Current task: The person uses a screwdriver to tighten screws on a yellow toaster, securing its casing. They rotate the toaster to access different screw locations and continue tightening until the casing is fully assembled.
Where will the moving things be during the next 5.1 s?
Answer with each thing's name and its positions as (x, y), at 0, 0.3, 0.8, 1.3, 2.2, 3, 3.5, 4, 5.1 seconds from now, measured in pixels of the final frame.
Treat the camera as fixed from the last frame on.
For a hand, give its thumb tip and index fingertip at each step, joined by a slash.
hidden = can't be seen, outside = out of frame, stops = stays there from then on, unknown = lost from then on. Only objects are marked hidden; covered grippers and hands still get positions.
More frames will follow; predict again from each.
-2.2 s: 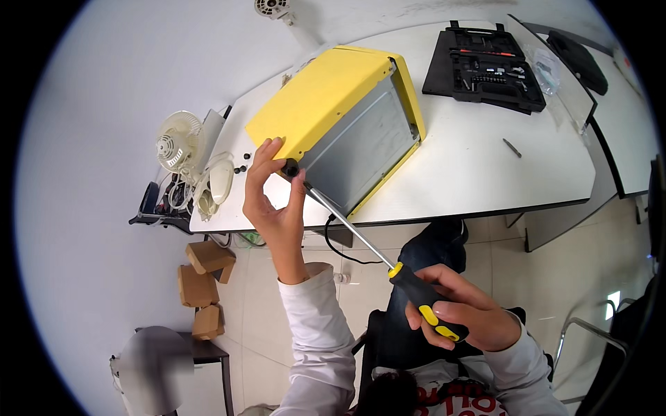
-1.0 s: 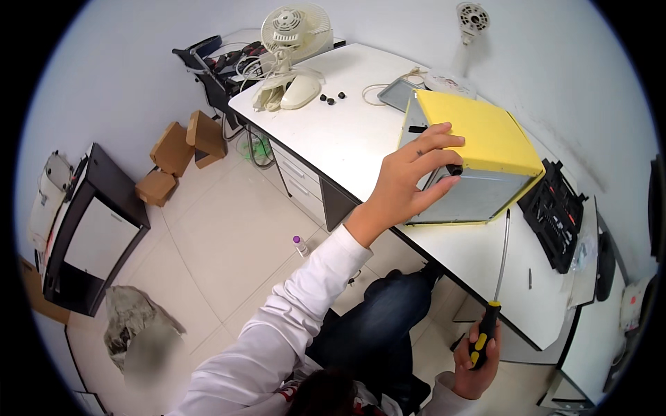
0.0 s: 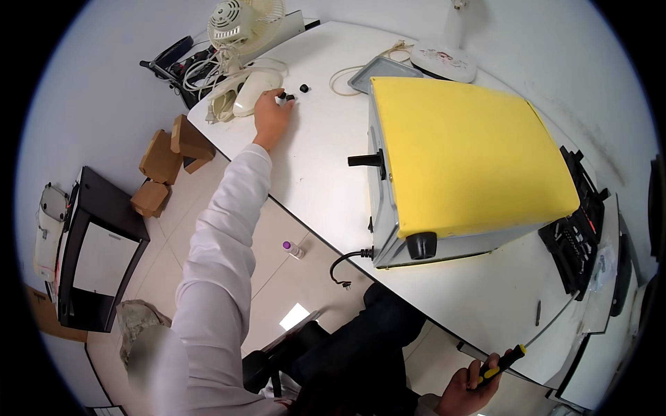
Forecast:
black and yellow screwdriver: (517, 353) (514, 351) (485, 389) (461, 382) (457, 393) (448, 397) (434, 395) (433, 391) (524, 262)
black rubber foot with screw: (282, 96) (289, 98) (300, 200) (432, 382) (432, 390) (420, 407) (408, 406) (413, 401) (494, 254)
left hand: (291, 101)/(282, 91) (292, 102)/(286, 94) (282, 209)/(306, 185) (418, 386)/(438, 371) (421, 388)/(430, 382) (416, 405)/(421, 402) (404, 405)/(409, 400) (407, 397)/(415, 390) (471, 205)/(505, 187)
right hand: (502, 373)/(495, 366) (499, 373)/(494, 363) (464, 398)/(465, 376) (421, 387)/(440, 371) (426, 394)/(442, 385) (411, 407)/(422, 395) (400, 406)/(413, 395) (407, 398)/(419, 390) (488, 266)/(497, 250)

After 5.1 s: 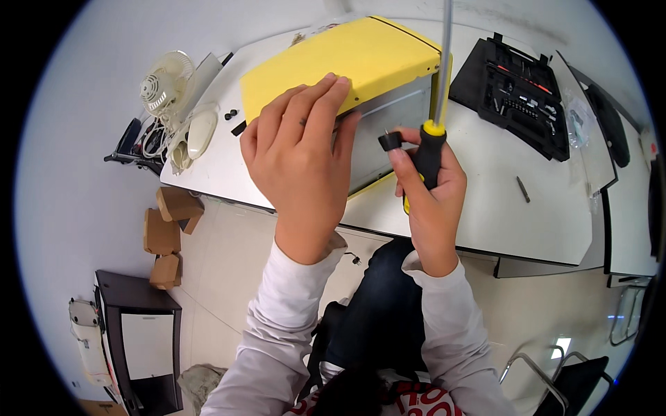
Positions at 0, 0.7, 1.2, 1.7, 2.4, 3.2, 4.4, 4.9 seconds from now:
black and yellow screwdriver: (433, 133) (409, 117) (406, 111) (401, 106) (434, 165) (423, 253) (462, 327) (440, 326)
black rubber foot with screw: (390, 140) (364, 124) (361, 120) (361, 115) (390, 187) hidden (371, 244) (369, 229)
left hand: (342, 114)/(343, 83) (336, 115)/(338, 83) (326, 120)/(338, 83) (328, 117)/(337, 82) (365, 216)/(360, 174) (407, 269)/(420, 250) (355, 255)/(364, 231) (356, 240)/(361, 218)
right hand: (393, 153)/(398, 137) (367, 135)/(377, 123) (366, 133)/(373, 118) (367, 128)/(377, 115) (393, 202)/(395, 180) (426, 273)/(436, 252) (469, 351)/(474, 331) (444, 353)/(455, 328)

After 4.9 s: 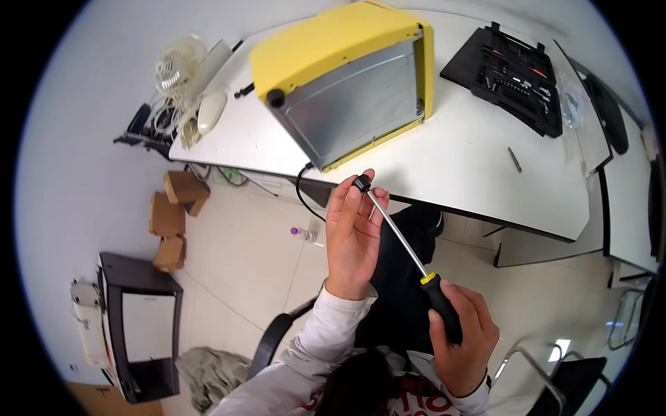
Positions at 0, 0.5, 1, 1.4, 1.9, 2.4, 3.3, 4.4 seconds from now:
black and yellow screwdriver: (431, 283) (417, 235) (423, 204) (438, 201) (447, 195) (452, 188) (453, 186) (473, 176)
black rubber foot with screw: (362, 183) (356, 101) (358, 78) (369, 77) (369, 72) (370, 68) stops
left hand: (349, 192)/(355, 174) (338, 104)/(358, 91) (341, 83)/(357, 67) (351, 85)/(369, 71) (356, 81)/(373, 74) (359, 78)/(376, 74) stops
right hand: (435, 314)/(446, 283) (418, 288)/(431, 244) (426, 256)/(436, 210) (442, 249)/(451, 205) (448, 243)/(457, 199) (453, 239)/(460, 195) (448, 234)/(461, 197) (474, 227)/(504, 203)

